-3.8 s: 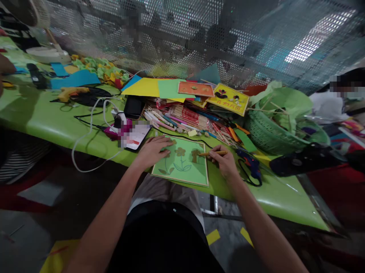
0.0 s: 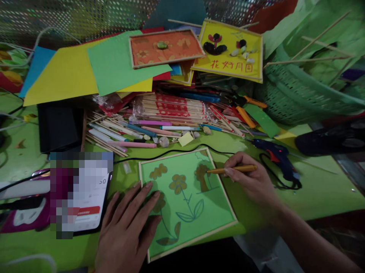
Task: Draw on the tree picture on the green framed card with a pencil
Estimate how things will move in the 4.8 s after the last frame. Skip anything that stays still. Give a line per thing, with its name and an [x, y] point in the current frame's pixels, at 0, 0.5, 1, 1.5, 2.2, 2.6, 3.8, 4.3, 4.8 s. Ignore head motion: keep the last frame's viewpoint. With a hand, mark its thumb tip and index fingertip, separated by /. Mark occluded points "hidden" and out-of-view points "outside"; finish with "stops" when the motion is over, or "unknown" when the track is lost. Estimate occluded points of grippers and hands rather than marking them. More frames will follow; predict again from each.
orange-brown marker pen: [233, 169] [232, 171] [234, 169] [232, 172] [233, 169] [232, 171] [232, 174] [232, 174] [233, 179]
right hand: [224, 168]/[228, 170] [224, 170]/[227, 171] [226, 168]/[229, 169] [224, 170]/[229, 171] [226, 167]/[230, 169] [224, 170]/[229, 172] [223, 173]/[227, 175] [224, 173]/[228, 174] [224, 178]/[228, 178]

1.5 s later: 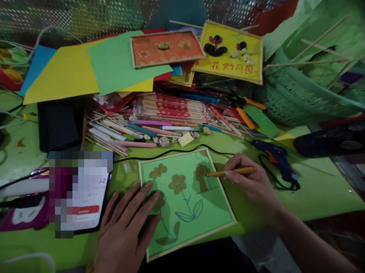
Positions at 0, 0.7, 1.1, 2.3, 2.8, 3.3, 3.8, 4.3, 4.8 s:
orange-brown marker pen: [232, 172] [233, 169] [231, 172] [231, 175] [232, 174] [233, 179] [232, 180] [232, 176] [232, 171]
right hand: [224, 170]/[228, 171] [225, 168]/[230, 169] [224, 170]/[228, 172] [223, 173]/[227, 175] [223, 173]/[227, 174] [224, 178]/[227, 179] [224, 181]/[229, 181] [223, 175]/[227, 176] [224, 171]/[228, 171]

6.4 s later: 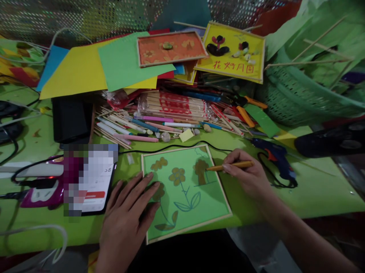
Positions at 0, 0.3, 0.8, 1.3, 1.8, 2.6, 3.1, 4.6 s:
orange-brown marker pen: [230, 166] [230, 164] [229, 165] [230, 170] [230, 169] [232, 175] [230, 169] [229, 172]
right hand: [223, 165]/[227, 167] [223, 163]/[227, 164] [223, 164]/[227, 166] [222, 168]/[226, 169] [224, 167]/[228, 168] [223, 173]/[228, 174] [223, 167]/[226, 168] [222, 171]/[225, 172]

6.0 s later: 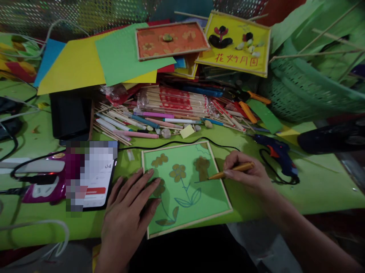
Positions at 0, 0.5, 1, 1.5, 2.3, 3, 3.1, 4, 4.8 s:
orange-brown marker pen: [232, 171] [232, 170] [233, 171] [232, 171] [232, 171] [232, 168] [232, 167] [229, 164] [229, 161]
right hand: [224, 170]/[227, 171] [224, 170]/[228, 170] [225, 171]/[228, 172] [224, 169]/[228, 170] [225, 170]/[229, 170] [223, 167]/[227, 167] [224, 165]/[227, 166] [222, 163]/[225, 164] [222, 161]/[226, 161]

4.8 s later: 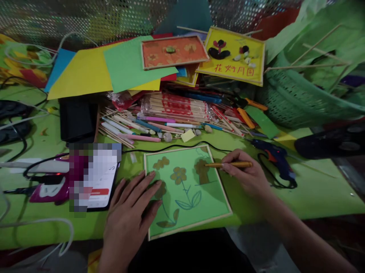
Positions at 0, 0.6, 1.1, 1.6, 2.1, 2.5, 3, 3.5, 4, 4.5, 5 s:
orange-brown marker pen: [229, 165] [234, 165] [243, 156] [239, 157] [227, 161] [224, 162] [224, 163] [225, 162] [226, 163] [233, 160] [248, 158]
left hand: [155, 199]/[161, 183] [156, 199]/[161, 184] [146, 200]/[152, 189] [154, 201]/[158, 186] [154, 201]/[158, 184] [154, 201]/[158, 184] [154, 200]/[158, 184] [154, 200]/[158, 184] [155, 200]/[158, 184] [154, 200]/[158, 184] [149, 206]/[154, 188]
right hand: [222, 165]/[225, 165] [231, 161]/[233, 163] [254, 154]/[249, 153] [238, 156]/[238, 154] [220, 161]/[224, 161] [218, 161]/[221, 162] [217, 163]/[221, 164] [218, 162]/[221, 163] [219, 161]/[222, 163] [228, 158]/[231, 159] [235, 154]/[228, 151]

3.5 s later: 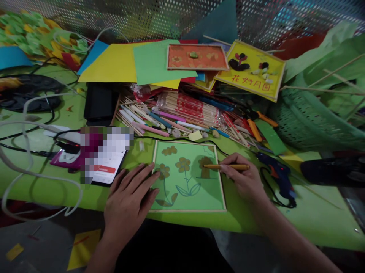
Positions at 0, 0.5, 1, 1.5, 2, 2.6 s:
orange-brown marker pen: [226, 167] [228, 167] [235, 166] [250, 166] [232, 168] [234, 167]
left hand: [153, 187]/[160, 173] [154, 187]/[160, 173] [154, 187]/[160, 173] [148, 191]/[155, 176] [135, 227]/[131, 214] [144, 225]/[146, 210]
right hand: [220, 165]/[223, 166] [221, 164]/[224, 167] [230, 163]/[233, 165] [238, 160]/[231, 156] [220, 169]/[216, 160] [223, 168]/[220, 158]

